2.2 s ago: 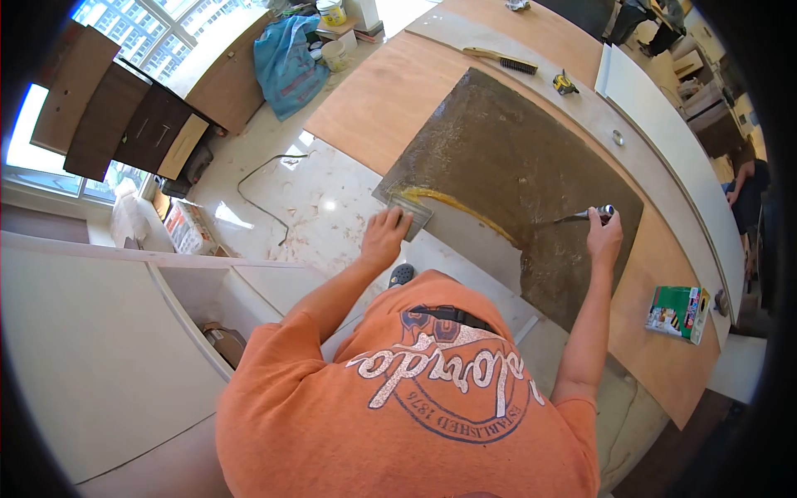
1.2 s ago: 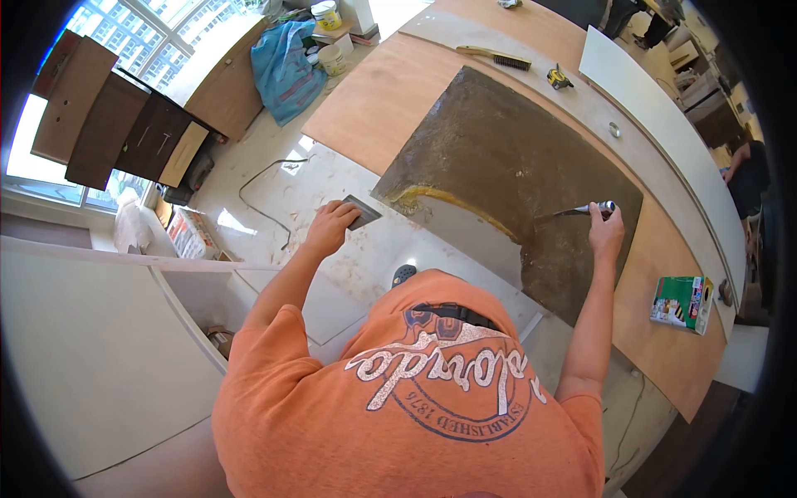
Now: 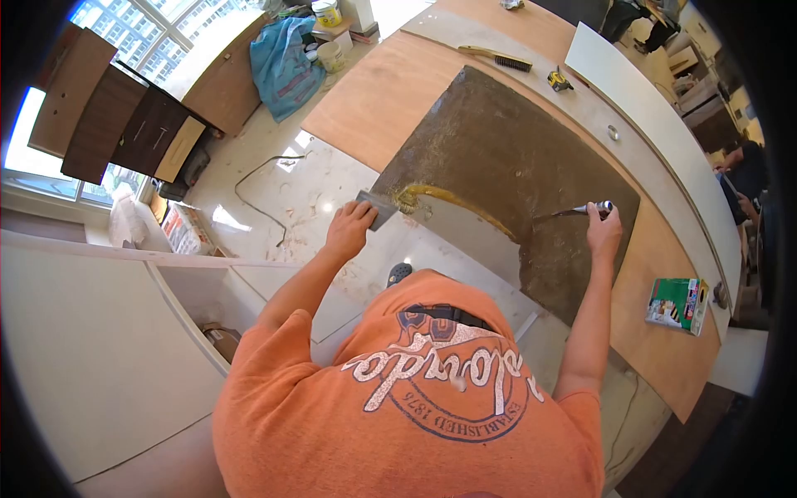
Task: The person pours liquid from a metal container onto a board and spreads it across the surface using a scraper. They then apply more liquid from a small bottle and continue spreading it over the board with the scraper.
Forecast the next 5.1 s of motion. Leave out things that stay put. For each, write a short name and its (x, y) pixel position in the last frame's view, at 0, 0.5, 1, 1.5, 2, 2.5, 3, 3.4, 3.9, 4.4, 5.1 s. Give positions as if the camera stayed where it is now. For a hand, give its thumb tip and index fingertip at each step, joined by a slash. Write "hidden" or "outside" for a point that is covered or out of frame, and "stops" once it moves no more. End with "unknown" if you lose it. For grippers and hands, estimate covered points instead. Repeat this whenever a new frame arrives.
flat grey scraper: (377, 208) (383, 187) (394, 207) (414, 190) (423, 224) (456, 223) (488, 209) (457, 216) (412, 202) (477, 247) (442, 201)
left hand: (362, 223)/(375, 209) (364, 197)/(373, 192) (373, 220)/(383, 210) (394, 193)/(401, 192) (409, 233)/(420, 226) (438, 241)/(448, 231) (480, 223)/(480, 220) (441, 229)/(452, 217) (402, 213)/(407, 205) (461, 263)/(472, 249) (429, 206)/(435, 198)

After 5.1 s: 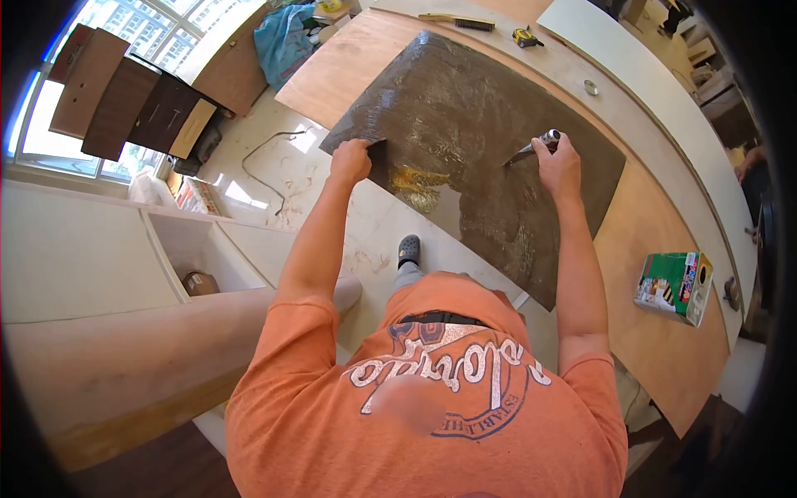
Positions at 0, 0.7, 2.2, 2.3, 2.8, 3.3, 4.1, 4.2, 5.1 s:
flat grey scraper: (375, 149) (433, 186) (447, 182) (445, 176) (449, 240) (462, 217) (390, 220) (374, 204) (422, 199)
left hand: (361, 153)/(370, 147) (414, 203)/(425, 188) (430, 179)/(440, 173) (429, 176)/(438, 170) (431, 242)/(444, 239) (440, 226)/(456, 215) (379, 221)/(383, 212) (361, 205)/(365, 199) (416, 208)/(414, 208)

